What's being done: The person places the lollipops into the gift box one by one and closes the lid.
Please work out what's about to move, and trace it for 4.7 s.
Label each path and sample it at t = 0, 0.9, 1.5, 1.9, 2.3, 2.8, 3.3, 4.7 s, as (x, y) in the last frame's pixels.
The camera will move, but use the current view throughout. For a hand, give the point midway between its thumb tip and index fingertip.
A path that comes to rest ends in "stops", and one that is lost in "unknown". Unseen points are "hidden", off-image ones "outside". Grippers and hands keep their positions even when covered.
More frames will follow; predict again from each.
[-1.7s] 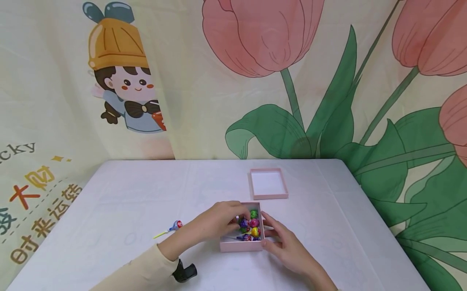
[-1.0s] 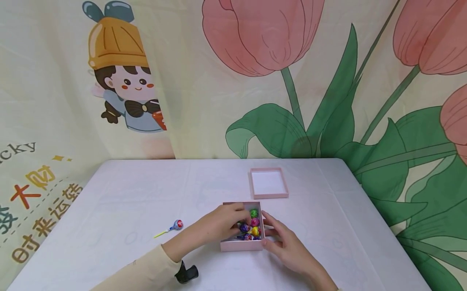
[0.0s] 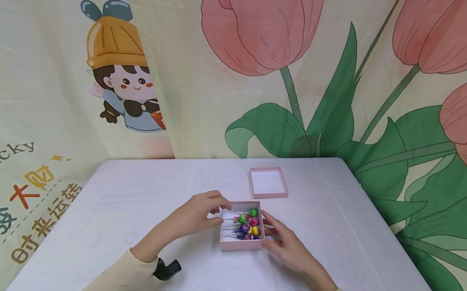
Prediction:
light blue and red lollipop: (177, 224) (177, 224) (177, 225) (177, 224) (187, 220) (215, 213) (242, 217) hidden
left hand: (215, 213) (167, 219) (166, 223) (166, 222) (176, 218) (203, 212) (229, 215) (231, 235)

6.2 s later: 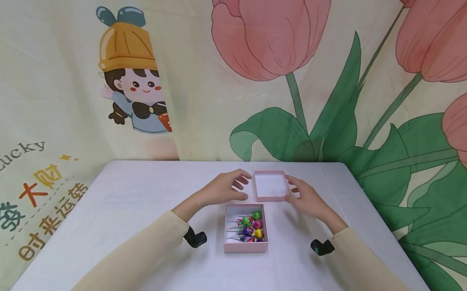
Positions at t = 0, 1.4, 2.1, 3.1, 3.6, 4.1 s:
pink gift box lid: (271, 186) (263, 185) (249, 177) (246, 181) stops
left hand: (237, 187) (235, 183) (220, 177) (218, 171) stops
right hand: (271, 185) (264, 180) (255, 175) stops

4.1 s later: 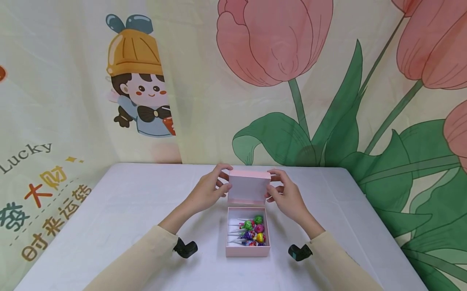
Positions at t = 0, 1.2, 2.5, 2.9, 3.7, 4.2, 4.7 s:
pink gift box lid: (249, 186) (249, 185) (248, 182) (247, 184) (248, 193) (248, 203) (249, 216)
left hand: (221, 177) (222, 182) (221, 183) (219, 182) (219, 191) (217, 201) (218, 212)
right hand: (254, 179) (253, 184) (254, 184) (254, 185) (254, 192) (254, 202) (256, 214)

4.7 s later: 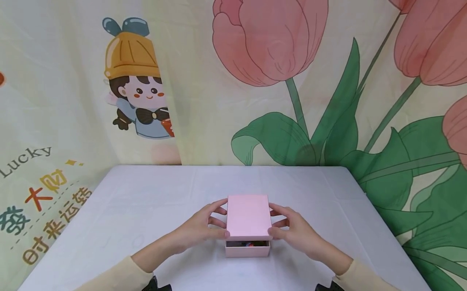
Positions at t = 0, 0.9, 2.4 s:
pink gift box lid: (248, 217) (248, 225) (246, 230)
left hand: (217, 213) (215, 220) (215, 224)
right hand: (255, 214) (253, 221) (253, 225)

